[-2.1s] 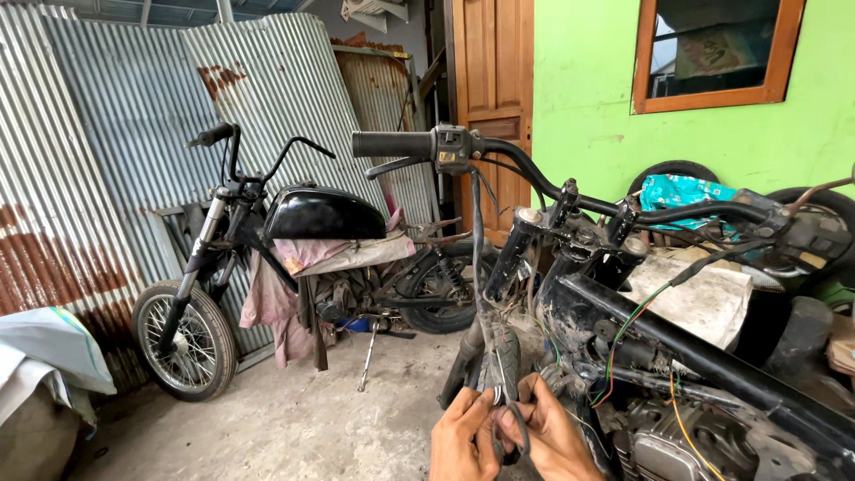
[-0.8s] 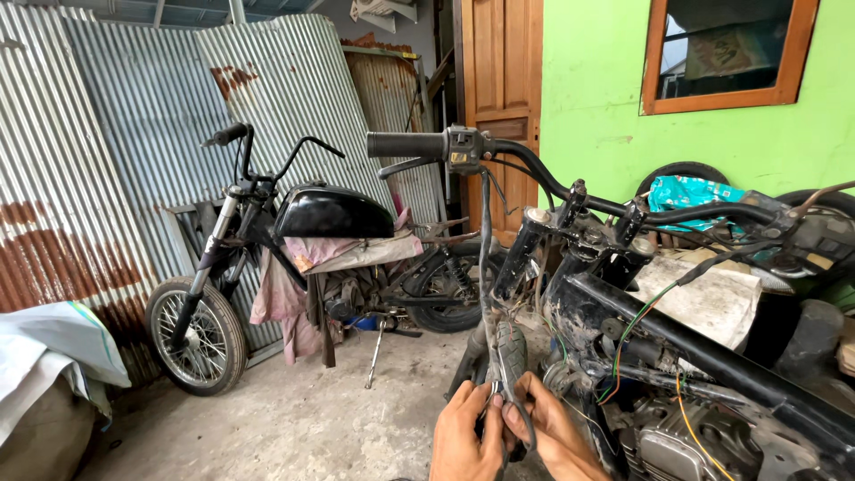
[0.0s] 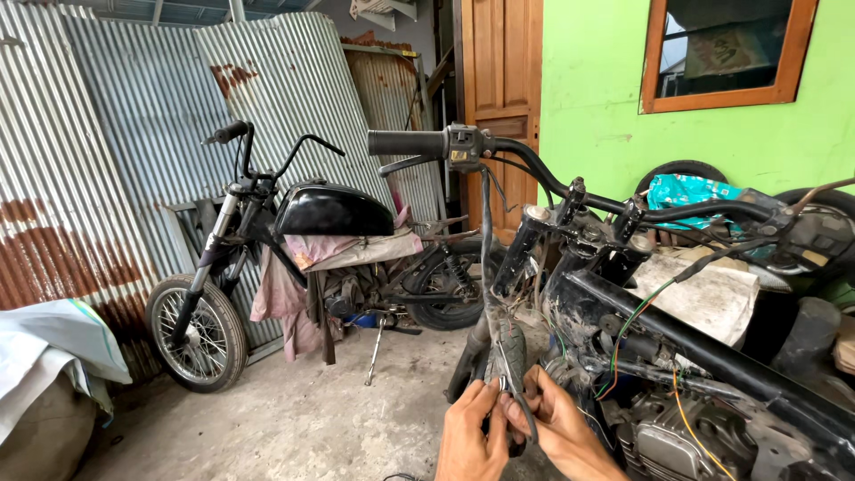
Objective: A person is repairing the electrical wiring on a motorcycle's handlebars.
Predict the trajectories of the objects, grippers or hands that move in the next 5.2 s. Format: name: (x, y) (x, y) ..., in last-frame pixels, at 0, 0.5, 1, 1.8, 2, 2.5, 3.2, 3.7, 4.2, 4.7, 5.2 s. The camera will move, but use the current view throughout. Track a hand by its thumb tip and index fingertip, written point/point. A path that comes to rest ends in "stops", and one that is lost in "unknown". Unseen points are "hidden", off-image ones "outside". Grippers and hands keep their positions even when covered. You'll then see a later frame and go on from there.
black-handled scissors: (516, 393) (515, 391) (518, 385) (513, 372) (513, 363) (511, 362) (541, 391) (565, 392) (561, 389) (548, 372) (514, 351)
sheathed bundle of colored wires: (490, 325) (492, 323) (493, 321) (492, 319) (493, 318) (493, 318) (496, 333) (515, 333) (506, 321) (500, 315) (494, 311)
left hand: (503, 395)/(510, 400) (504, 400)/(509, 391) (504, 402)/(507, 381) (506, 408)/(506, 386) (507, 410)/(508, 386) (507, 410)/(509, 385) (507, 361)/(510, 347) (516, 350)/(527, 352) (495, 331)/(494, 336) (508, 334)/(518, 326) (507, 336)/(514, 339)
right hand: (503, 406)/(522, 404) (505, 401)/(525, 393) (507, 389)/(522, 382) (502, 379)/(518, 364) (502, 373)/(518, 361) (502, 370)/(519, 359) (520, 404)/(536, 391) (544, 407)/(545, 386) (541, 405)/(549, 397) (533, 387)/(560, 386) (502, 361)/(508, 372)

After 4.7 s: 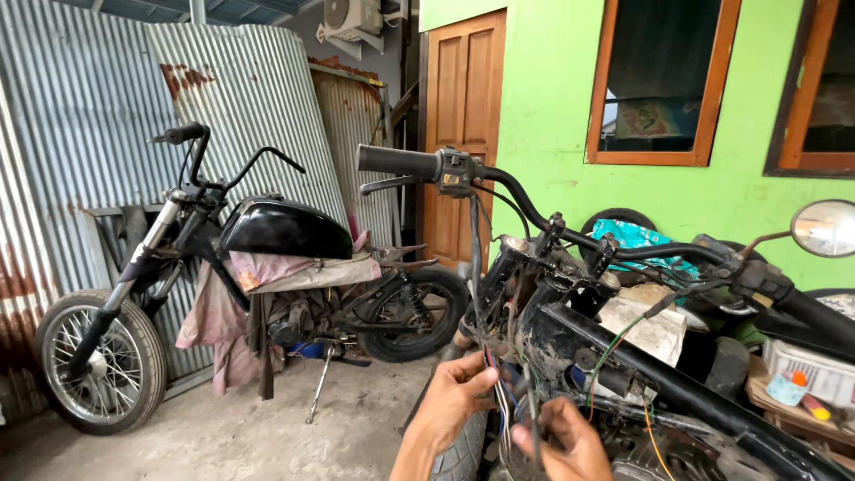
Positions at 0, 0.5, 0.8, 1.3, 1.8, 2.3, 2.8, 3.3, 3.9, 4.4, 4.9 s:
black-handled scissors: (533, 414) (507, 391) (505, 388) (506, 381) (508, 377) (508, 376) (510, 366) (502, 358) (497, 347) (495, 344) (544, 366)
sheathed bundle of colored wires: (486, 351) (485, 348) (486, 348) (490, 344) (497, 340) (498, 343) (500, 344) (493, 342) (487, 341) (483, 337) (515, 346)
left hand: (498, 372)/(507, 364) (498, 375)/(505, 378) (499, 378)/(505, 380) (492, 380)/(500, 367) (484, 380)/(496, 389) (484, 382)/(502, 379) (489, 381)/(499, 380) (477, 388)/(491, 388) (467, 392)/(489, 364) (472, 392)/(479, 392) (509, 371)/(510, 360)
right hand: (518, 431)/(545, 430) (495, 403)/(499, 415) (494, 399)/(500, 408) (497, 396)/(512, 401) (498, 393)/(504, 389) (495, 387)/(527, 390) (497, 377)/(530, 377) (491, 364)/(522, 364) (485, 355)/(513, 354) (482, 354)/(504, 359) (526, 376)/(547, 354)

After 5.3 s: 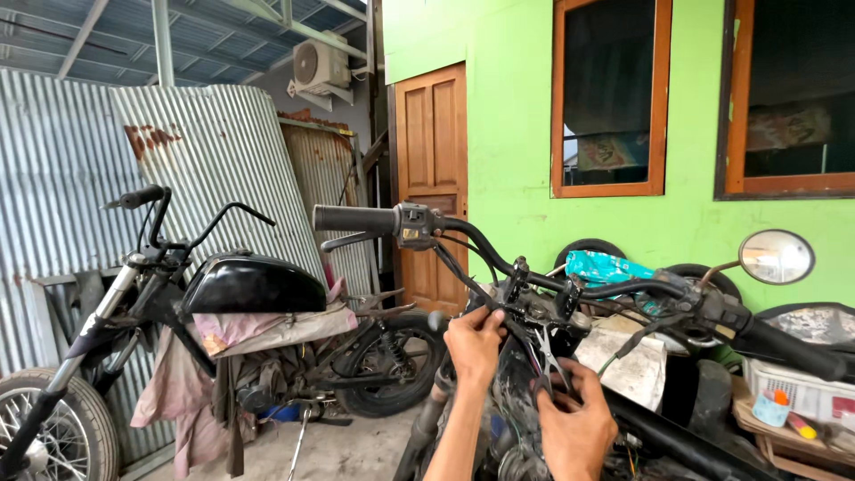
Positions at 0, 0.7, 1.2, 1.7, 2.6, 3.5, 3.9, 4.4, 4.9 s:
black-handled scissors: (550, 366) (551, 385) (539, 427) (499, 451) (524, 422) (485, 413) (492, 378) (479, 333) (524, 305)
sheathed bundle of colored wires: (514, 330) (510, 354) (476, 381) (460, 393) (463, 379) (458, 372) (439, 377) (436, 359) (474, 323)
left hand: (500, 312)/(495, 313) (483, 340)/(486, 321) (470, 376)/(477, 353) (454, 372)/(453, 374) (473, 381)/(469, 369) (460, 387)/(473, 395) (448, 393)/(448, 414) (429, 384)/(425, 362) (474, 344)/(477, 325)
right hand: (537, 385)/(558, 364) (531, 394)/(551, 379) (518, 444)/(530, 420) (476, 469)/(493, 443) (499, 431)/(533, 401) (501, 393)/(461, 417) (464, 400)/(500, 360) (480, 365)/(488, 328) (525, 334)/(527, 290)

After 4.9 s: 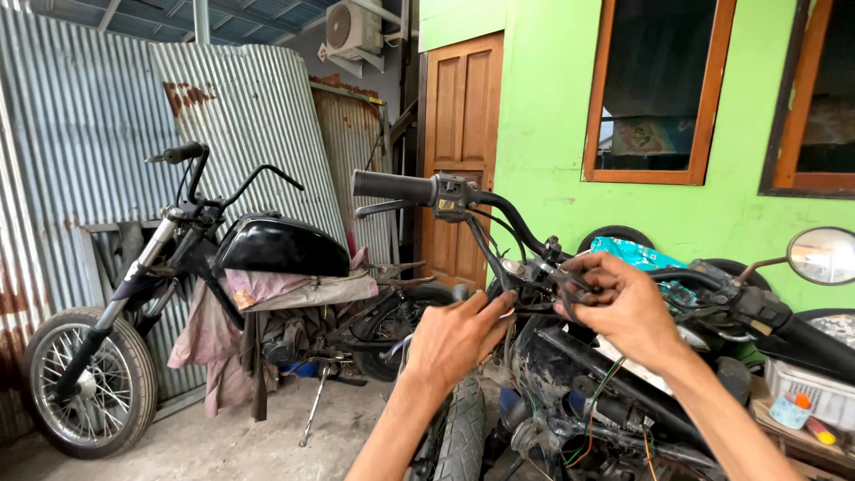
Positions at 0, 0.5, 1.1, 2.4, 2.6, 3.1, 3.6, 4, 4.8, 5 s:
black-handled scissors: (558, 283) (596, 376) (549, 333) (538, 335) (521, 350) (514, 348) (513, 345) (516, 325) (512, 323) (512, 320)
sheathed bundle of colored wires: (506, 297) (535, 271) (540, 283) (527, 305) (519, 311) (494, 326) (472, 335) stops
left hand: (506, 317)/(509, 298) (542, 293)/(541, 276) (530, 302)/(538, 283) (508, 331)/(525, 304) (502, 337)/(519, 310) (487, 344)/(495, 315) (470, 340)/(479, 331) (475, 344)/(479, 332) stops
right hand: (557, 312)/(563, 268) (563, 387)/(604, 377) (534, 326)/(535, 346) (526, 333)/(519, 347) (512, 345)/(511, 354) (503, 343)/(507, 346) (507, 375)/(520, 336) (531, 354)/(522, 305) (529, 347)/(520, 299) (531, 342)/(518, 300)

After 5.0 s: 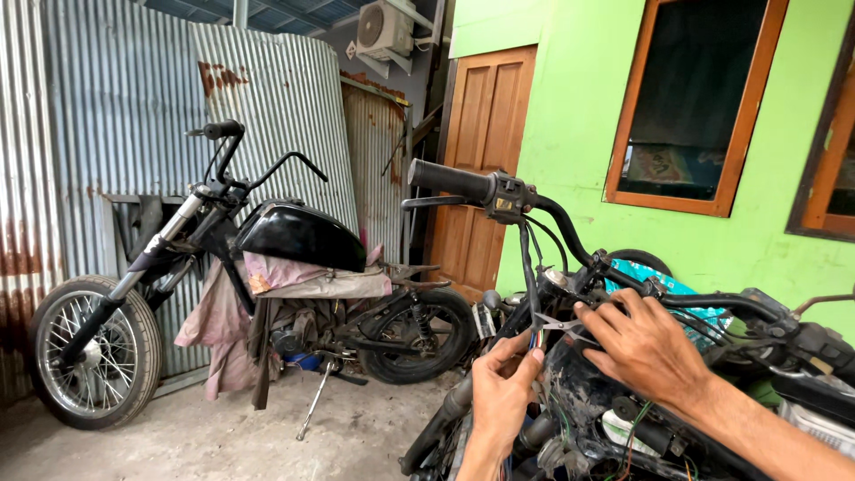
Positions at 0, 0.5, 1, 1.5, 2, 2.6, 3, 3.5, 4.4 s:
black-handled scissors: (572, 327) (562, 329) (559, 324) (609, 341) (613, 346) (600, 329) (595, 338) (585, 325) (535, 357)
sheathed bundle of colored wires: (537, 337) (532, 336) (546, 338) (524, 321) (555, 315) (557, 316) (557, 316) (520, 325) (504, 321)
left hand: (541, 349)/(542, 332) (537, 350)/(540, 334) (547, 354)/(545, 336) (517, 362)/(523, 318) (537, 319)/(539, 327) (559, 318)/(546, 320) (555, 321)/(545, 324) (518, 338)/(515, 319) (494, 324)/(505, 319)
right hand: (589, 352)/(582, 308) (592, 328)/(574, 314) (595, 330)/(577, 308) (610, 386)/(619, 330) (616, 378)/(618, 356) (604, 361)/(596, 337) (600, 374)/(598, 348) (571, 360)/(596, 331) (525, 382)/(551, 348)

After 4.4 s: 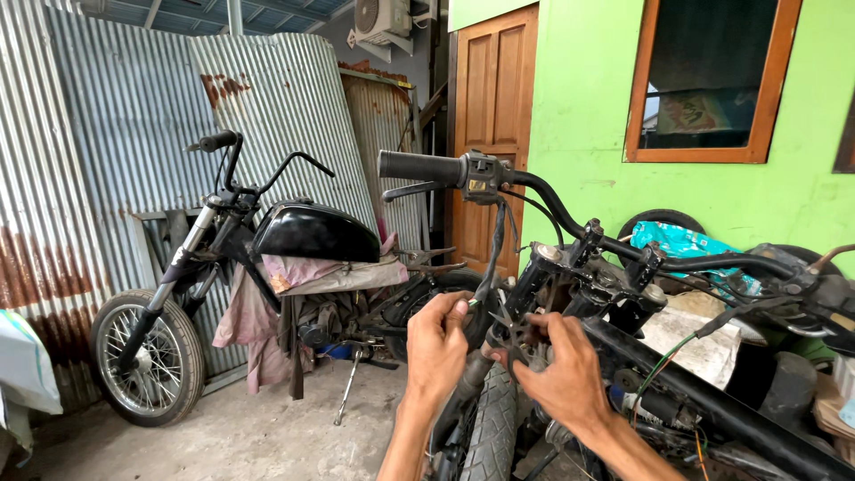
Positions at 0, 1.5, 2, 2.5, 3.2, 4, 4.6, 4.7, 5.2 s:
black-handled scissors: (514, 334) (570, 446) (577, 446) (574, 452) (574, 452) (578, 460) outside (555, 478) (548, 406)
sheathed bundle of colored wires: (474, 302) (509, 348) (526, 353) (521, 363) (522, 359) (510, 345) (513, 344) (509, 343) (500, 349)
left hand: (463, 306)/(476, 300) (494, 401)/(486, 408) (530, 373)/(530, 388) (536, 407)/(521, 392) (532, 400)/(510, 420) (524, 399)/(517, 414) (524, 399)/(520, 394) (519, 398)/(498, 400) (480, 380)/(500, 400)
right hand: (505, 360)/(531, 324) (534, 458)/(540, 443) (542, 461)/(552, 440) (537, 464)/(548, 444) (537, 472)/(544, 449) (543, 470)/(545, 460) (521, 473)/(517, 464) (528, 470)/(522, 459) (514, 408)/(514, 381)

